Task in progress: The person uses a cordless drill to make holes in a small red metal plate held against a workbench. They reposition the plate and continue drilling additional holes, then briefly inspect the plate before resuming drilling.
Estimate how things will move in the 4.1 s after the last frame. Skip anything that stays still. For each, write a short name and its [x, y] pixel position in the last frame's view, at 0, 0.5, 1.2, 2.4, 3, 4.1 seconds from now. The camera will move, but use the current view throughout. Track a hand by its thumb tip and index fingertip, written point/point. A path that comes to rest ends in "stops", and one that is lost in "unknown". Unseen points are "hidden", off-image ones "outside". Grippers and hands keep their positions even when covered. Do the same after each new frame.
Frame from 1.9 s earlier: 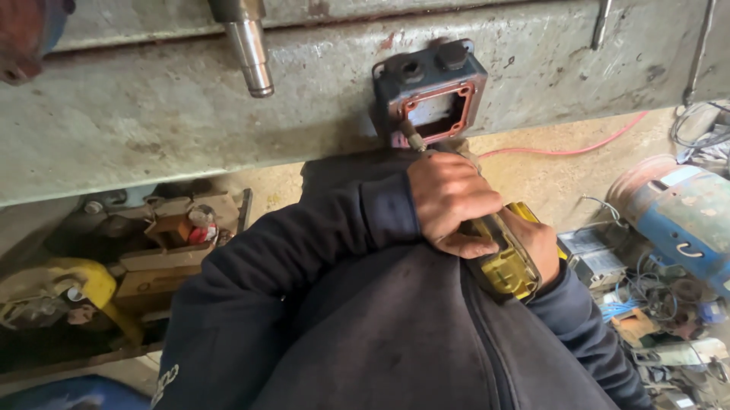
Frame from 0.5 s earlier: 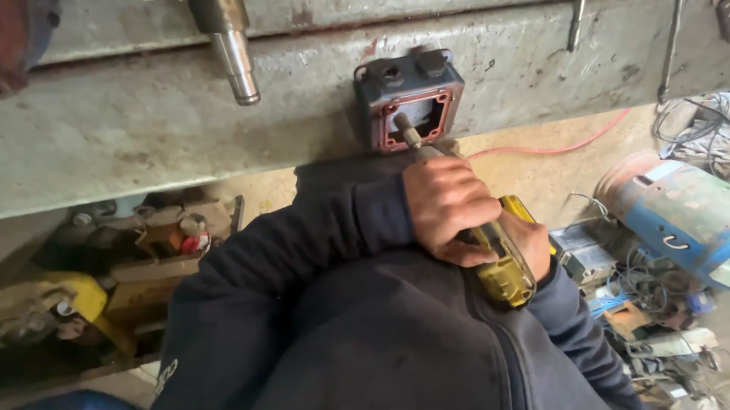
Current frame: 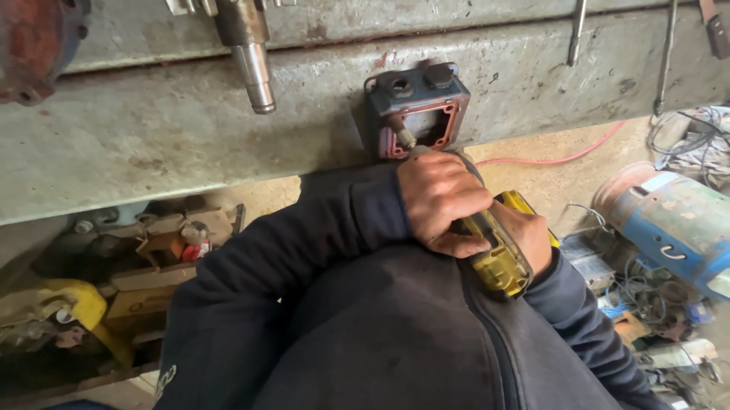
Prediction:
yellow and black cordless drill: [484, 239] [486, 241] [491, 241] [488, 230] [508, 239] [585, 191]
blue-gray metal box with red rim: [417, 112] [417, 112] [417, 112] [417, 112] [417, 112] [393, 127]
left hand: [484, 250]/[476, 207] [487, 251]/[473, 208] [490, 247]/[480, 208] [490, 244]/[481, 200] [499, 200]/[511, 161] [398, 137]/[421, 83]
right hand: [472, 240]/[477, 218] [477, 241]/[481, 216] [475, 237]/[479, 215] [474, 236]/[477, 213] [498, 249]/[510, 230] [575, 218]/[584, 181]

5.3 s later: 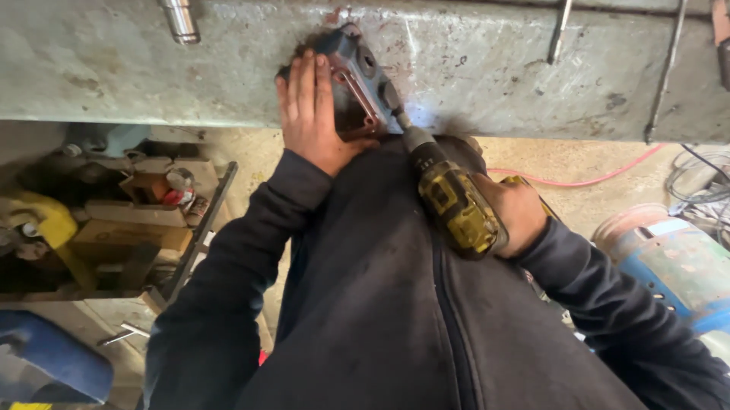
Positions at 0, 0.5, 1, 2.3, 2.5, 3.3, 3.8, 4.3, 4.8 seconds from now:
yellow and black cordless drill: [448, 196] [506, 205] [477, 201] [466, 208] [466, 214] [469, 216] [468, 211] [468, 214] [464, 221]
blue-gray metal box with red rim: [351, 87] [365, 83] [382, 72] [385, 81] [386, 81] [385, 75] stops
left hand: [379, 143]/[319, 60] [345, 136]/[387, 48] [393, 145]/[372, 47] [394, 131]/[368, 53] [393, 133]/[366, 53] [387, 142]/[366, 51] stops
right hand: [461, 221]/[459, 178] [490, 223]/[498, 198] [482, 226]/[489, 197] [470, 235]/[478, 200] [472, 240]/[479, 197] [471, 240]/[478, 208] [470, 237]/[479, 201] [468, 242]/[476, 211] [463, 247]/[467, 208]

